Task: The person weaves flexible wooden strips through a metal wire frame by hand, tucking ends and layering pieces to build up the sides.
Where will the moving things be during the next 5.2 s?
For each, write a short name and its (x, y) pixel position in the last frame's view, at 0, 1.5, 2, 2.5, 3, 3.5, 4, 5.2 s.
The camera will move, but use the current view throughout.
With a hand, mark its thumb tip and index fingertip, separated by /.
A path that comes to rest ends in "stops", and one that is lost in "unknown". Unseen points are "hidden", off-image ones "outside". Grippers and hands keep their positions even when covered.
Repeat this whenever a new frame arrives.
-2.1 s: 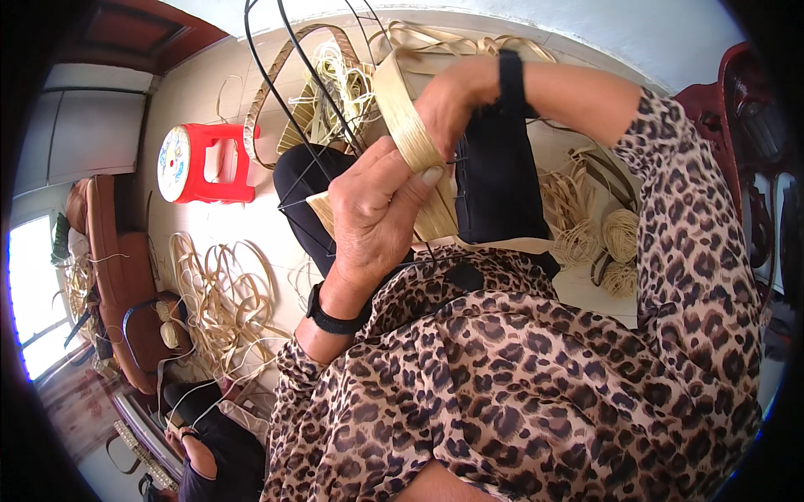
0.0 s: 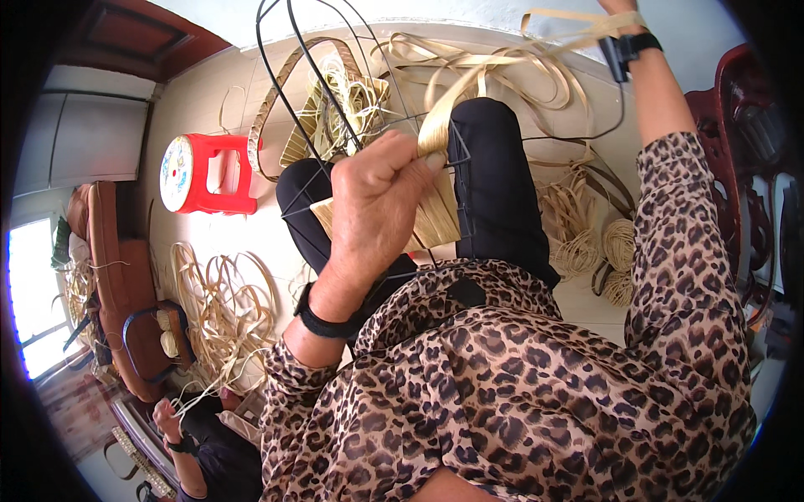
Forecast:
black wire basket frame, partly woven: (430, 207) (406, 202) (427, 189) (440, 200) (403, 194) (401, 189) (415, 185) (421, 175)
long flat tan weaving strip: (442, 113) (455, 150) (538, 179) (543, 191) (553, 173) (523, 94) (454, 86) (485, 181)
left hand: (446, 152)/(448, 145) (444, 122)/(463, 84) (440, 108)/(471, 80) (448, 128)/(480, 105) (430, 118)/(453, 108) (437, 114)/(461, 98) (446, 111)/(467, 93) (422, 129)/(436, 113)
right hand: (595, 20)/(594, 21) (459, 206)/(455, 196) (521, 240)/(512, 228) (528, 251)/(518, 237) (532, 223)/(517, 210) (491, 139)/(475, 125) (439, 41)/(428, 53) (473, 229)/(464, 213)

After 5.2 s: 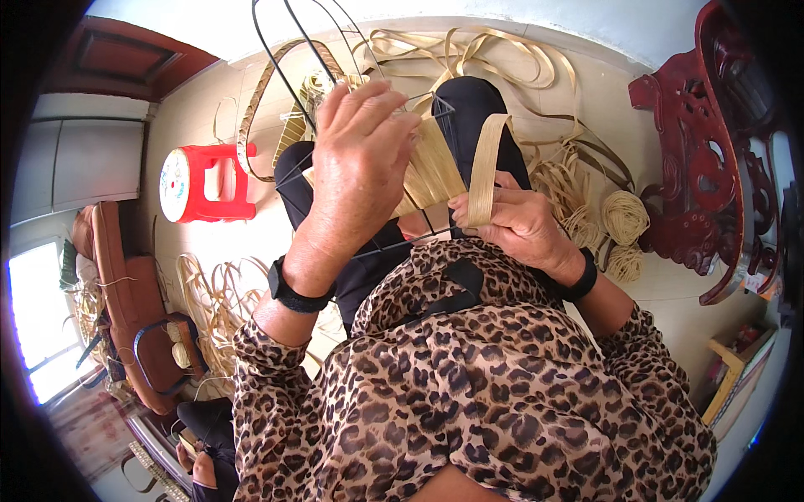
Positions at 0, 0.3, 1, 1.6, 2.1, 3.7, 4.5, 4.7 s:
black wire basket frame, partly woven: (417, 169) (405, 178) (420, 178) (389, 173) (381, 178) (366, 186) (388, 183) (405, 181)
long flat tan weaving strip: (484, 169) (500, 165) (507, 169) (495, 192) (515, 211) (454, 246) (466, 251) (470, 248)
left hand: (412, 122)/(424, 104) (435, 100)/(443, 87) (442, 98)/(452, 80) (460, 203)/(464, 207) (464, 203)/(474, 224) (434, 227)/(431, 199) (382, 173)/(320, 122) (396, 148)/(391, 117)
right hand: (477, 220)/(465, 204) (483, 213)/(475, 196) (489, 216)/(481, 204) (482, 239)/(478, 225) (489, 257)/(482, 245) (444, 206)/(458, 206) (464, 211)/(473, 207) (468, 210)/(480, 207)

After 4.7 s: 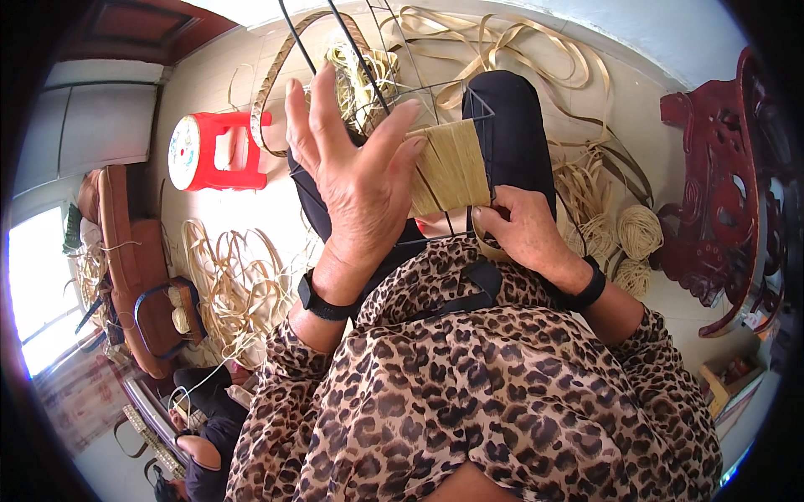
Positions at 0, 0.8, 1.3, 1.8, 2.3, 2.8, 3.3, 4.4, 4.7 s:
black wire basket frame, partly woven: (425, 166) (431, 169) (392, 154) (391, 153) (382, 153) (373, 155) (370, 170) (403, 188) (414, 175)
long flat tan weaving strip: (484, 241) (483, 249) (471, 245) (473, 244) (530, 211) (510, 220) (507, 237) (518, 235) (442, 180)
left hand: (418, 131)/(416, 99) (430, 133)/(428, 116) (471, 192)/(483, 135) (458, 174)/(486, 121) (448, 161)/(473, 108) (438, 155)/(463, 107) (442, 174)/(468, 125) (463, 217)/(482, 124) (425, 135)/(431, 79)
right hand: (486, 201)/(498, 200) (483, 209)/(500, 209) (472, 203)/(487, 206) (494, 229)/(499, 222) (468, 241)/(477, 245) (482, 89)/(471, 85) (435, 152)/(423, 160) (455, 155)/(452, 142) (452, 151)/(429, 140)

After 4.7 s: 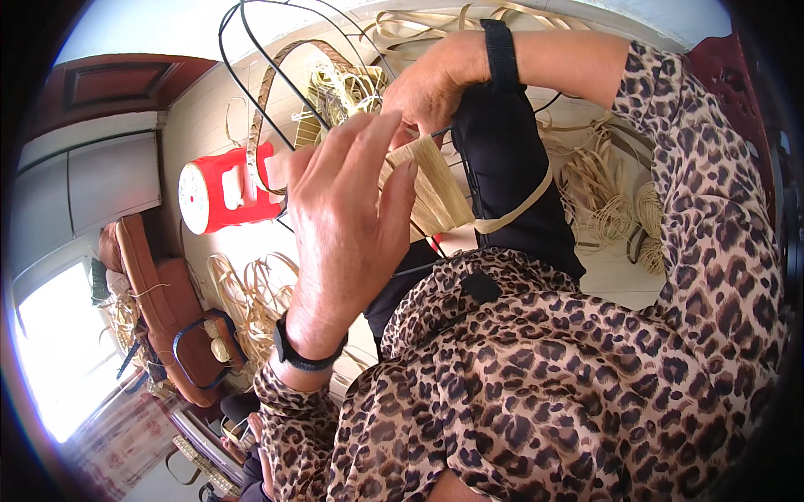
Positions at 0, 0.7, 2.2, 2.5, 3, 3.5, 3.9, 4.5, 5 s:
black wire basket frame, partly woven: (415, 182) (389, 185) (385, 170) (391, 170) (402, 168) (376, 187) (379, 162) (400, 177) (392, 188)
long flat tan weaving strip: (442, 182) (426, 162) (400, 48) (424, 30) (428, 19) (375, 35) (380, 16) (412, 23) (391, 36)
left hand: (405, 152)/(398, 99) (393, 72)/(378, 41) (420, 54)/(428, 57) (438, 50)/(443, 55) (440, 47)/(441, 58) (401, 72)/(406, 85) (394, 50)/(406, 48) (432, 61)/(432, 70) (412, 76)/(406, 88)
right hand: (446, 153)/(424, 146) (412, 105)/(406, 100) outside (388, 19)/(396, 23) (446, 89)/(429, 83) (414, 102)/(391, 104) (385, 91)/(407, 92) (433, 105)/(432, 106) (421, 50)/(404, 69)

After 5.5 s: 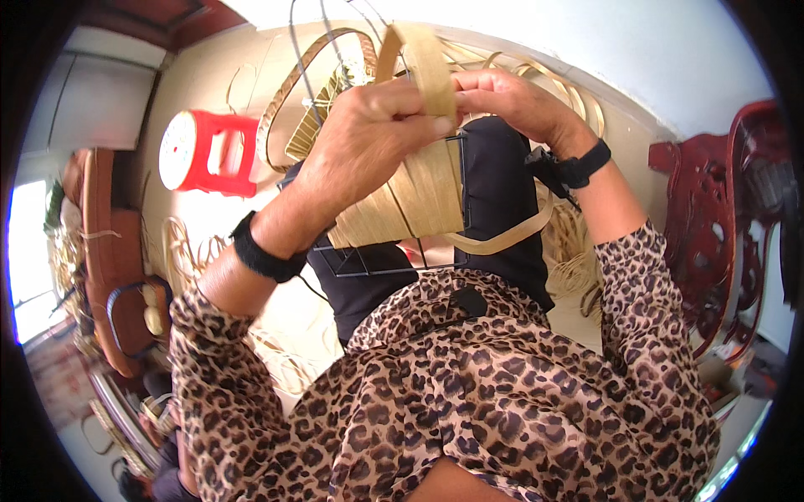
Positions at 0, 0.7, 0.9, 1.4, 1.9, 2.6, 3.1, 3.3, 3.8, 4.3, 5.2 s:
black wire basket frame, partly woven: (402, 198) (406, 184) (417, 188) (424, 186) (425, 191) (435, 221) (375, 237) (391, 245) (379, 235) (380, 209) (358, 239)
long flat tan weaving strip: (430, 73) (443, 56) (441, 60) (426, 42) (413, 36) (423, 117) (501, 159) (530, 167) (505, 120) (485, 94) (413, 106)
left hand: (457, 117)/(452, 113) (462, 97)/(461, 98) (473, 106)/(475, 104) (466, 91)/(466, 94) (456, 99)/(459, 106) (466, 159)/(468, 149) (517, 209)/(516, 207) (530, 222)/(536, 213) (503, 197)/(502, 192) (480, 177)/(471, 161) (284, 171)/(288, 163)
right hand: (460, 93)/(441, 96) (423, 106)/(403, 93) (407, 103)/(398, 91) (395, 7)/(399, 25) outside (439, 175)/(439, 167) (422, 214)/(421, 203) (421, 223)/(436, 224) outside outside (478, 55)/(473, 5)

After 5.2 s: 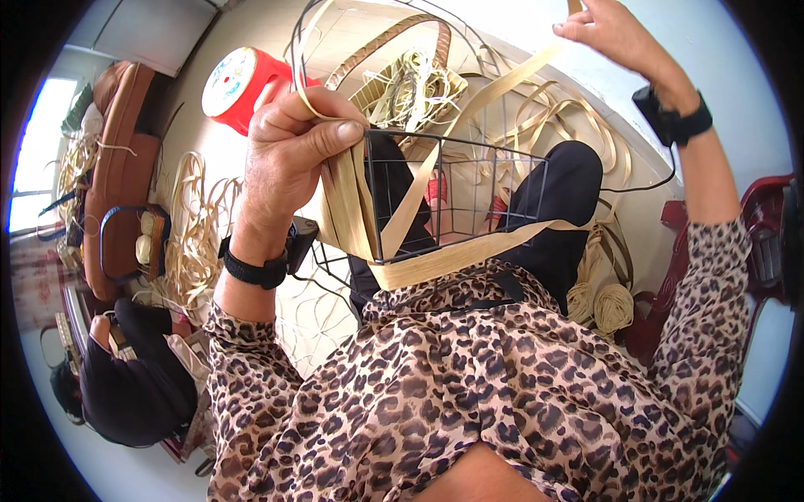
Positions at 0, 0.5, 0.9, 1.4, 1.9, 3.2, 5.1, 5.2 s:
black wire basket frame, partly woven: (421, 201) (432, 232) (415, 238) (394, 246) (432, 242) (399, 237) (402, 237) (416, 236)
long flat tan weaving strip: (496, 90) (386, 76) (417, 63) (380, 50) (545, 5) (566, 129) (616, 53) (345, 83)
left hand: (361, 110)/(366, 103) (423, 152)/(427, 139) (434, 156)/(427, 138) (383, 164)/(382, 151) (427, 153)/(429, 135) (343, 156)/(345, 141) (362, 144)/(373, 128) (392, 147)/(400, 127)
right hand: (558, 63)/(561, 17) (448, 188)/(431, 179) (436, 248)/(423, 236) (603, 9)/(618, 12) (672, 65)/(673, 59) (691, 104)/(695, 99) (701, 135)/(697, 121) (641, 90)/(624, 67)

